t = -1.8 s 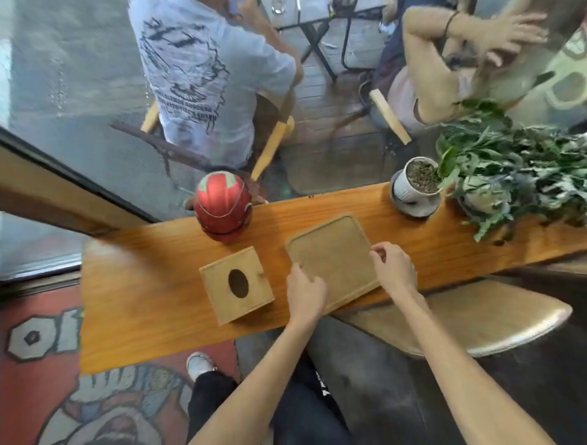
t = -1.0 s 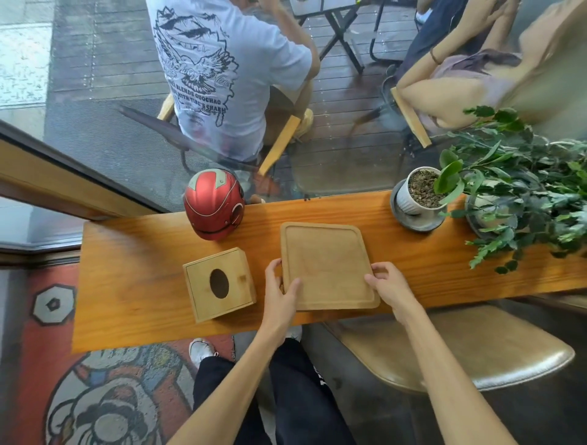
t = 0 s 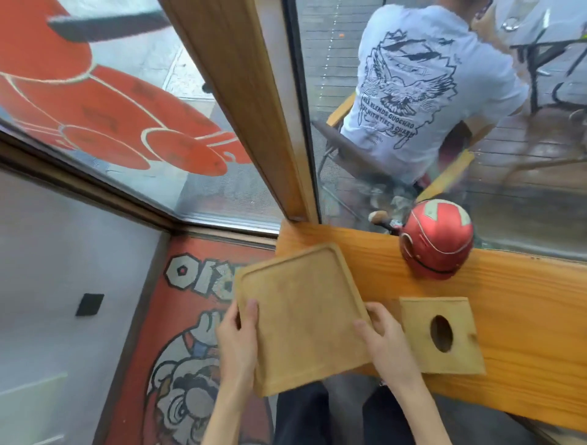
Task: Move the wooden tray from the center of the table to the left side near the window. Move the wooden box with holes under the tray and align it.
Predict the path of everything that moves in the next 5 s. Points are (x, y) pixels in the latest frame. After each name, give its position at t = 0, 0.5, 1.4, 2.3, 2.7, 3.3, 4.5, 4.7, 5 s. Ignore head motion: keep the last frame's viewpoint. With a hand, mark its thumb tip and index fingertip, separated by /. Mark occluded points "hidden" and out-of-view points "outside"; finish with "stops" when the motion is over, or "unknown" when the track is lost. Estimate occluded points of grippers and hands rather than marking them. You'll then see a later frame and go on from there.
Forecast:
square wooden tray: (304, 317) (316, 269) (314, 265) stops
wooden box with oval hole: (440, 334) (440, 334) (440, 334) (440, 334) (440, 334) (440, 334) (443, 332) (423, 333) (336, 324)
left hand: (254, 296)/(254, 283) (279, 247)/(280, 230) (283, 244)/(281, 229) (274, 277)/(270, 262) (271, 277)/(273, 267) (330, 297)/(316, 270) (436, 343)/(406, 303) (408, 339)/(386, 297) (338, 375)/(279, 318)
right hand: (353, 314)/(351, 304) (350, 276)/(364, 263) (346, 271)/(361, 262) (327, 305)/(362, 285) (328, 305)/(361, 285) (392, 326)/(382, 308) (479, 340)/(466, 325) (457, 349)/(447, 337) (352, 330)/(369, 311)

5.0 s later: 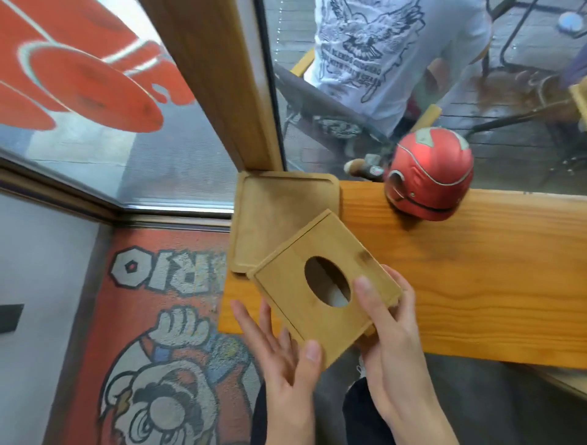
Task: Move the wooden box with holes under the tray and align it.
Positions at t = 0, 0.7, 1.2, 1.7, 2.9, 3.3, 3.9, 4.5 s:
wooden box with oval hole: (326, 283) (248, 318) (272, 328) (258, 322) (244, 314) (246, 312) (256, 312) (255, 315)
left hand: (339, 349)/(244, 284) (211, 332)/(206, 302) (241, 374)/(226, 325) (228, 329)/(227, 317) (219, 313)/(213, 292) (221, 313)/(217, 294) (211, 293)/(220, 271) (210, 239)/(219, 232)
right hand: (350, 285)/(366, 262) (277, 284)/(269, 269) (278, 339)/(308, 293) (261, 333)/(293, 290) (247, 323)/(282, 284) (247, 322)/(283, 283) (265, 352)/(287, 296) (331, 287)/(353, 245)

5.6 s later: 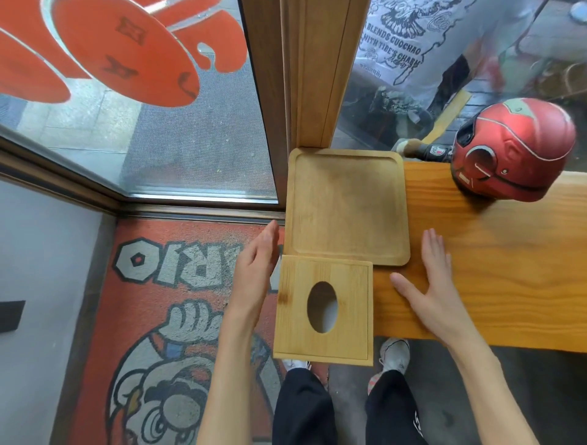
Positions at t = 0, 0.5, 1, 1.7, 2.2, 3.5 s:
left hand: (272, 231)/(278, 222) (259, 311)/(280, 284) (264, 304)/(276, 282) (319, 288)/(277, 231) (327, 321)/(301, 258) (286, 236)/(280, 227)
right hand: (391, 272)/(425, 227) (339, 338)/(356, 295) (333, 340)/(355, 292) (337, 295)/(381, 240) (335, 328)/(343, 265) (379, 239)/(382, 213)

